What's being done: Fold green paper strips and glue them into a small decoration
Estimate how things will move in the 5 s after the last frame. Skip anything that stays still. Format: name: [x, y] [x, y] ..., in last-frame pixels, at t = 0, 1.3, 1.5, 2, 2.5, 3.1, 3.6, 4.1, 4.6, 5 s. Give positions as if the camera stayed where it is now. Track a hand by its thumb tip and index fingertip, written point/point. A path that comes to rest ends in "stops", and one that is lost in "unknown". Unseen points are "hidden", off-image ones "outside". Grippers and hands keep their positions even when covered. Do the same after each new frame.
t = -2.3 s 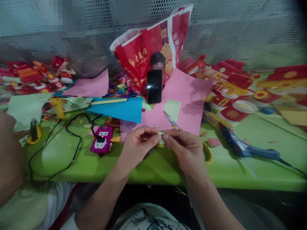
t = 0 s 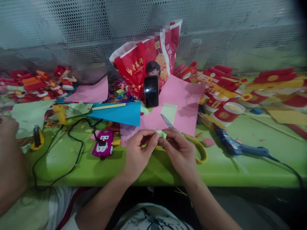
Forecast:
small folded green paper strip: [161, 134] [156, 142] [154, 141] [155, 127] [152, 122] [151, 121] [154, 123] [155, 124] stops
scissors with red and yellow handles: [176, 132] [176, 132] [176, 135] [179, 136] [200, 135] [189, 153] [177, 150] [180, 153] [184, 156] [185, 157]
left hand: [158, 134]/[157, 134] [155, 144]/[153, 141] [153, 141]/[150, 138] [158, 128]/[153, 127] [153, 124]/[149, 124] [151, 122]/[148, 124] [152, 124]/[147, 127] [153, 125]/[149, 128] [155, 124]/[153, 125] [156, 125]/[153, 125]
right hand: [158, 138]/[158, 135] [161, 146]/[157, 144] [181, 150]/[179, 143] [192, 151]/[190, 152] [203, 151]/[202, 143] [178, 158]/[187, 145] [172, 153]/[175, 143] [171, 158]/[174, 147] [175, 161]/[176, 147] [175, 164]/[175, 147]

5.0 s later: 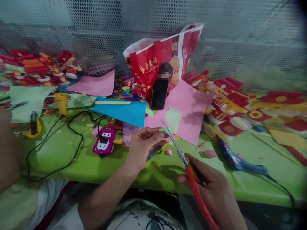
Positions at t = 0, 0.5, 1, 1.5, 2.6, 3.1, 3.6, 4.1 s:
small folded green paper strip: [166, 131] [163, 132] [163, 132] [172, 139] [168, 135] [170, 139] stops
scissors with red and yellow handles: [188, 167] [193, 167] [194, 168] [203, 166] [194, 172] stops
left hand: [167, 132]/[162, 130] [167, 131]/[160, 132] [167, 132]/[163, 125] [172, 146]/[174, 140] [168, 138]/[164, 131] [172, 141]/[166, 134] stops
right hand: [177, 172]/[178, 154] [180, 171]/[181, 157] [183, 173]/[185, 158] [194, 175]/[185, 157] [184, 176]/[189, 161] stops

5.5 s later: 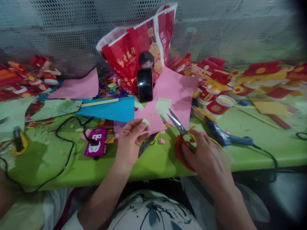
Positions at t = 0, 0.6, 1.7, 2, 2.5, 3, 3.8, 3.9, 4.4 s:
small folded green paper strip: [146, 123] [118, 121] [167, 141] [167, 142] [167, 142] [166, 141] [165, 142] stops
scissors with red and yellow handles: [184, 135] [175, 133] stops
left hand: [147, 124]/[142, 121] [121, 123]/[114, 122] [170, 148]/[167, 138] [171, 147]/[167, 139] [170, 144]/[166, 138] [166, 141]/[163, 134] [167, 140]/[166, 135] stops
right hand: [184, 141]/[188, 131] [177, 140]/[182, 132] [174, 148]/[170, 139] [172, 147]/[170, 141] [173, 147]/[167, 140] [171, 147]/[166, 138] [171, 143]/[168, 138] [171, 143]/[168, 138] [173, 142]/[169, 138]

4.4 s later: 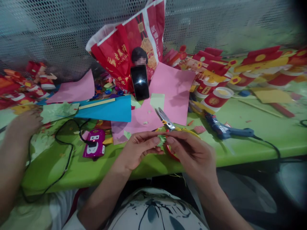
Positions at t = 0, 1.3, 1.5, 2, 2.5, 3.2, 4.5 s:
small folded green paper strip: [162, 140] [161, 139] [159, 140] [157, 136] [156, 137] [156, 134] [157, 131]
blue hot glue gun: [221, 129] [221, 129] [221, 129] [221, 128] [222, 129] [260, 126] hidden
left hand: [162, 139]/[163, 133] [160, 139]/[161, 134] [160, 138]/[161, 134] [157, 135]/[156, 131] [158, 136]/[155, 131] [157, 134]/[154, 128] [156, 131]/[157, 125]
right hand: [168, 138]/[164, 135] [167, 139]/[166, 142] [165, 140]/[164, 140] [224, 132]/[215, 124] [236, 137]/[225, 124] [240, 130]/[238, 129] unknown

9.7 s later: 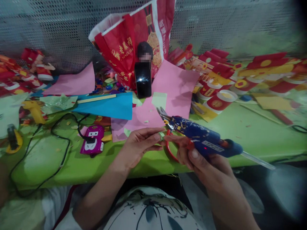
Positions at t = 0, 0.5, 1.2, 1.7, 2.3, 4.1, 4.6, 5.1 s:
blue hot glue gun: [204, 138] [213, 138] [217, 131] [204, 125] [202, 125] [205, 149] stops
left hand: [163, 136]/[163, 129] [163, 137]/[163, 129] [162, 135]/[161, 126] [167, 141]/[167, 132] [167, 141]/[165, 130] [158, 132]/[161, 124] stops
right hand: [188, 148]/[183, 157] [192, 148]/[191, 163] [196, 140]/[191, 139] [176, 135]/[179, 133] [175, 134]/[176, 132] [187, 157]/[187, 161] [188, 158]/[192, 164] [189, 158]/[192, 165]

